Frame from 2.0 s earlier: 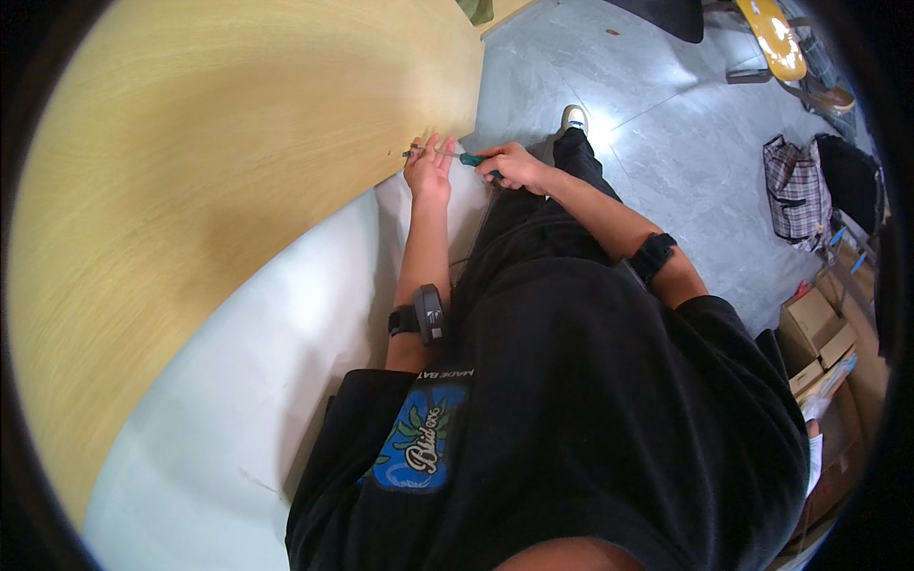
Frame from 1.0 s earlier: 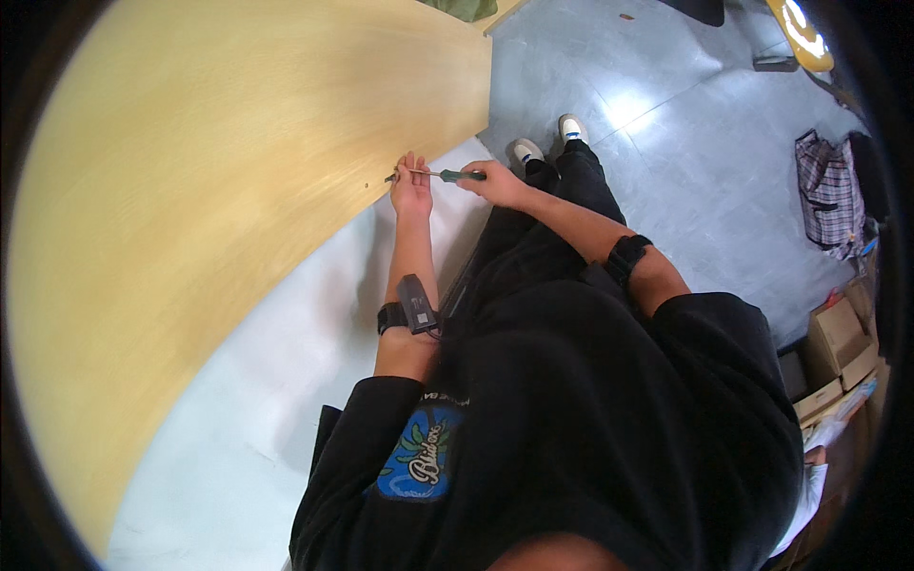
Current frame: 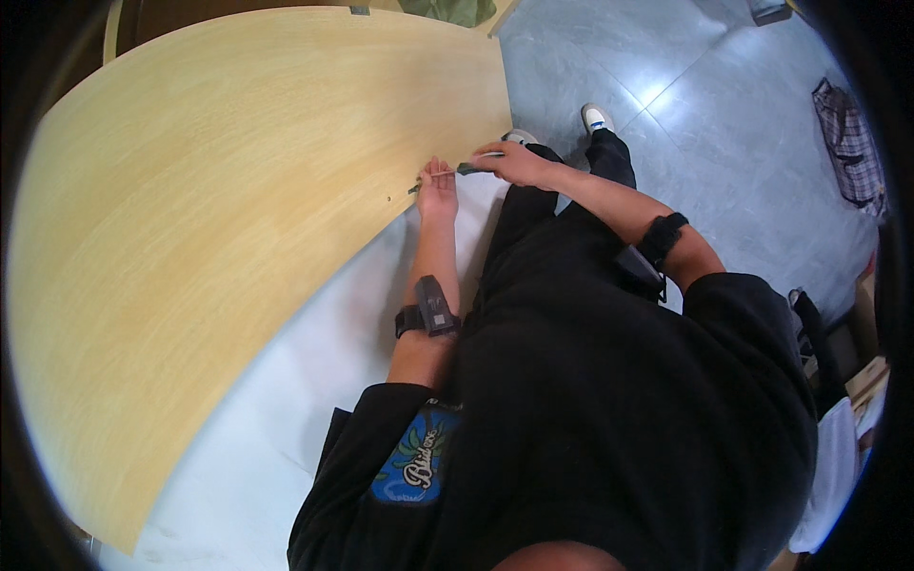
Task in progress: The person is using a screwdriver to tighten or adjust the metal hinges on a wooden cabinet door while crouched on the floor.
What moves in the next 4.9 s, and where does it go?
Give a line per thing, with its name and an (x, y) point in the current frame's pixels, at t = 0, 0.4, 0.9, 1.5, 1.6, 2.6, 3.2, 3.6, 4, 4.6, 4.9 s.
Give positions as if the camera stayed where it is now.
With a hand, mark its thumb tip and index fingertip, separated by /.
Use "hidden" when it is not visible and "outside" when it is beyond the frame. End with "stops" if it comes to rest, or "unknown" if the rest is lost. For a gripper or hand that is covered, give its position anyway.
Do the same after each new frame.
green-handled screwdriver: (463, 168) (466, 175) (469, 181) (470, 178) (471, 177) (469, 178) (469, 179) stops
left hand: (417, 171)/(430, 160) (418, 171)/(430, 160) (431, 172)/(441, 166) (437, 171)/(452, 169) (437, 171)/(451, 169) (434, 172)/(447, 166) stops
right hand: (482, 171)/(477, 156) (487, 176)/(486, 178) (488, 173)/(492, 180) (487, 175)/(487, 187) (487, 169)/(486, 180) (487, 178)/(486, 183) (489, 187)/(489, 176) (489, 180)/(486, 179) (492, 178)/(489, 185) (491, 181)/(482, 174) (492, 187)/(483, 184)

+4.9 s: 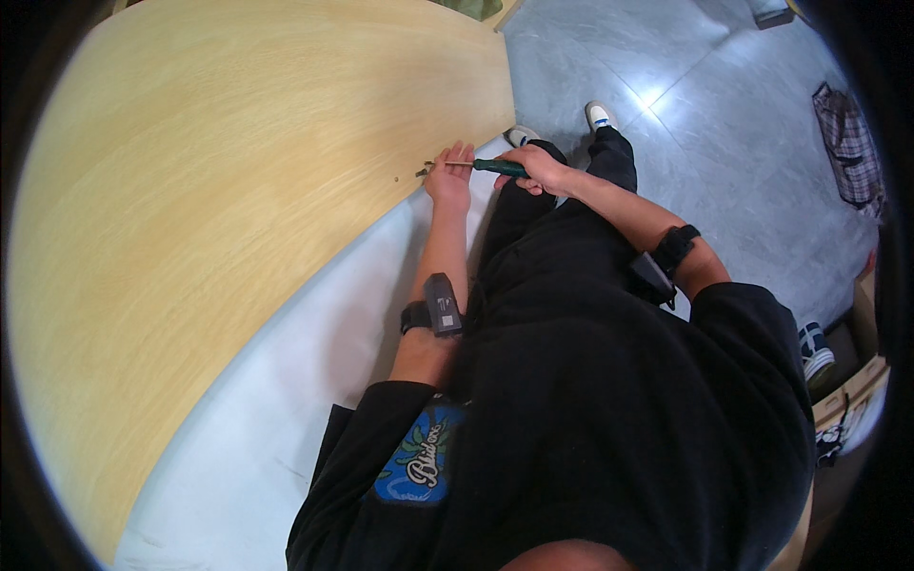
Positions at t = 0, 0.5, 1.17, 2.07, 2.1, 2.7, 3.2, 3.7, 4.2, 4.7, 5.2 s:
green-handled screwdriver: (478, 164) (479, 166) (479, 158) (478, 156) (479, 156) (483, 160) (498, 162) (444, 131) (439, 131) (465, 133) (482, 182)
left hand: (434, 154)/(450, 147) (433, 156)/(450, 148) (435, 152)/(445, 148) (432, 180)/(424, 166) (430, 180)/(424, 166) (399, 169)/(419, 160) (400, 175)/(419, 161) (410, 174)/(422, 165) (414, 179)/(419, 171) (462, 173)/(483, 160) (448, 163)/(461, 152)
right hand: (503, 166)/(493, 163) (503, 160)/(497, 170) (500, 157)/(498, 161) (499, 153)/(497, 155) (498, 150)/(497, 153) (505, 150)/(502, 160) (514, 167)/(515, 169) (441, 163)/(439, 158) (435, 160)/(440, 163) (468, 163)/(471, 163) (497, 188)/(498, 180)

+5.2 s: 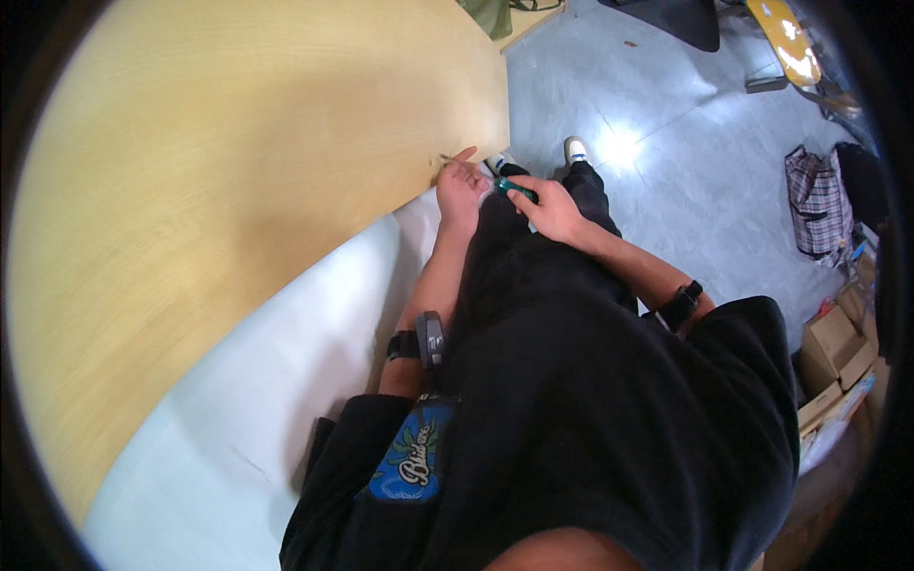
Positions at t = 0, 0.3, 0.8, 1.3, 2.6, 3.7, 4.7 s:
green-handled screwdriver: (496, 181) (489, 183) (481, 181) (469, 168) (466, 167) (480, 157) (496, 148)
left hand: (459, 155)/(475, 146) (437, 153)/(455, 150) (432, 152)/(445, 143) (408, 148)/(426, 149) (373, 163)/(382, 168) (367, 206)/(382, 211) (398, 362)/(392, 357)
right hand: (514, 189)/(512, 182) (511, 193)/(504, 186) (503, 191)/(494, 186) (488, 164)/(480, 158) (491, 178)/(484, 163) (507, 165)/(498, 158) (522, 144)/(509, 131)

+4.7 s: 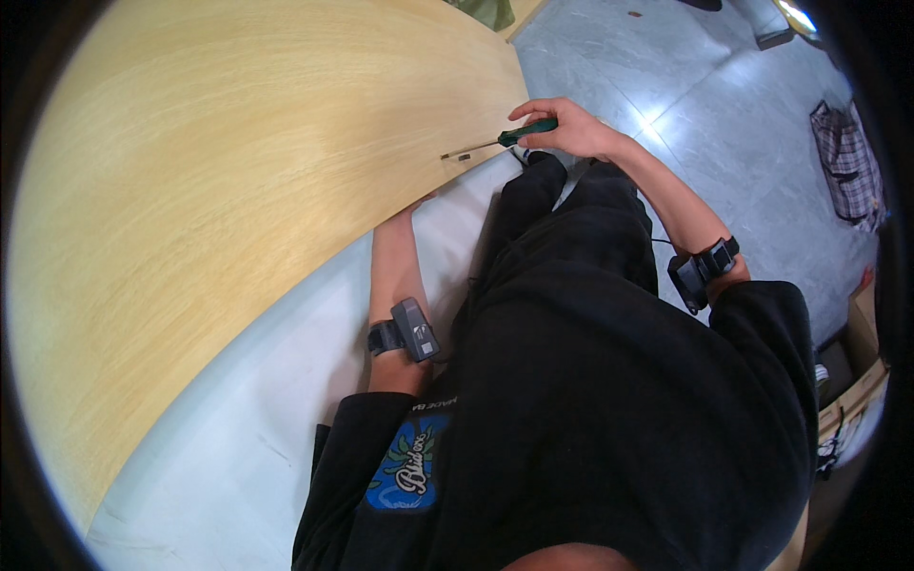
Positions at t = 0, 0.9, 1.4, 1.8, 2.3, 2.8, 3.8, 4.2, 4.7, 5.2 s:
green-handled screwdriver: (503, 138) (497, 138) (507, 107) (517, 112) (487, 99) (492, 88) (579, 70) outside hidden hidden
silver metal door handle: hidden hidden hidden (520, 128) (483, 124) hidden hidden hidden outside outside
left hand: (424, 352)/(420, 348) (424, 174)/(438, 183) (483, 190)/(486, 199) (541, 157)/(540, 178) (463, 150)/(451, 145) (482, 144)/(475, 137) (558, 135)/(576, 140) (633, 20)/(649, 24) outside unknown
right hand: (527, 131)/(514, 120) (530, 140)/(516, 137) (522, 135)/(522, 142) (520, 148)/(522, 153) (484, 138)/(490, 148) (492, 130)/(498, 138) (586, 105)/(594, 109) (665, 25)/(668, 25) unknown

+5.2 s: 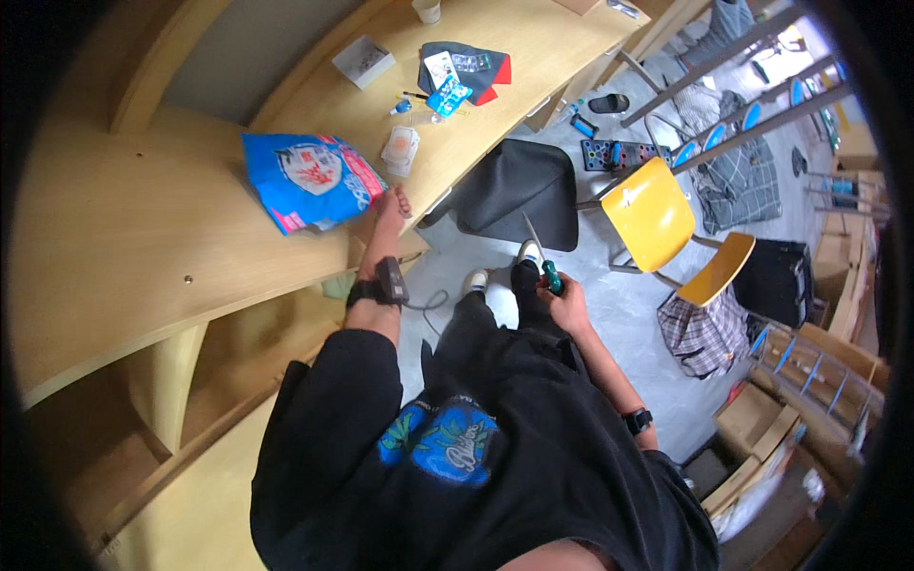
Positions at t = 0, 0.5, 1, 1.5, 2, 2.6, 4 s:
green-handled screwdriver: (546, 261) (600, 225) (583, 240) (552, 268) (429, 398) (380, 448) (356, 467)
silver metal door handle: (438, 285) (402, 238) (371, 198) (367, 210) (367, 210) hidden hidden
left hand: (392, 185)/(396, 189) (369, 197)/(367, 197) (379, 201)/(363, 195) (412, 253)/(394, 242) (407, 385)/(424, 376) (358, 441)/(362, 430) (334, 461)/(329, 452)
right hand: (543, 289)/(546, 280) (598, 246)/(598, 243) (578, 264)/(580, 259) (550, 289)/(557, 287) (447, 403)/(449, 406) (388, 451)/(393, 449) (363, 470)/(362, 467)

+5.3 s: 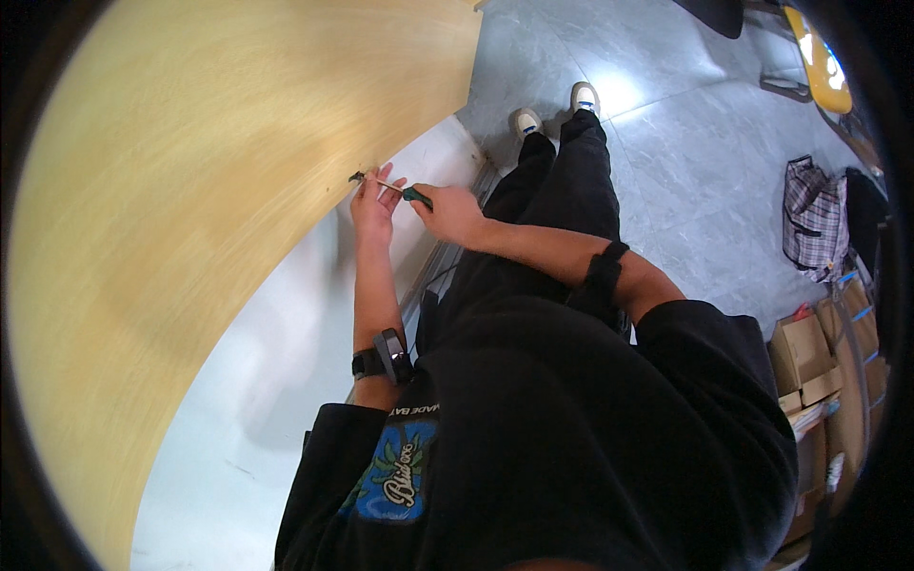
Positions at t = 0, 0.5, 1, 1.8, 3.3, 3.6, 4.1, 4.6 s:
left hand: (373, 173)/(380, 165) (375, 170)/(385, 163) (367, 170)/(378, 168) (370, 171)/(371, 159) (358, 168)/(361, 159) stops
right hand: (420, 201)/(423, 195) (421, 204)/(429, 201) (413, 206)/(422, 208) (449, 194)/(445, 202) (430, 195)/(424, 195) (427, 196)/(420, 200) stops

